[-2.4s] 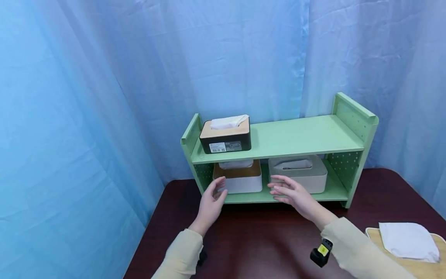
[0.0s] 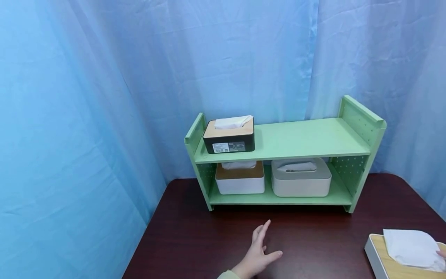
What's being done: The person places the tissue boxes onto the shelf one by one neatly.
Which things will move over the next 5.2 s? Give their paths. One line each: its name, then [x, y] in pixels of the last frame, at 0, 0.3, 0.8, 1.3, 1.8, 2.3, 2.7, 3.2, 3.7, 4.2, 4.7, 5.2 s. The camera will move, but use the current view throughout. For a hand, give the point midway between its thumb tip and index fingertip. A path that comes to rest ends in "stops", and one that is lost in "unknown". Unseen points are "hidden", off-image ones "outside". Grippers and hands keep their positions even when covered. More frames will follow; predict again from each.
white tissue box with light bamboo lid: hidden hidden hidden [360, 251] [330, 246] [308, 242] [303, 239] [304, 238] [305, 238] [302, 235] [300, 231] [301, 200]
left hand: [278, 232] [277, 232] [284, 227] [291, 232] [299, 240] [294, 241] [290, 241] [291, 240] [291, 240] [288, 239] [286, 234] [282, 208]

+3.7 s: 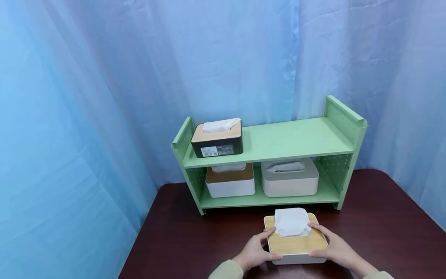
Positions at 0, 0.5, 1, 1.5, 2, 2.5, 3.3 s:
white tissue box with light bamboo lid: [295, 237] [292, 235] [289, 230] [287, 200] [287, 165] [286, 156] hidden
left hand: [282, 240] [279, 239] [276, 235] [271, 209] [270, 175] [271, 166] unknown
right hand: [311, 236] [307, 237] [305, 233] [306, 206] [307, 171] [305, 162] unknown

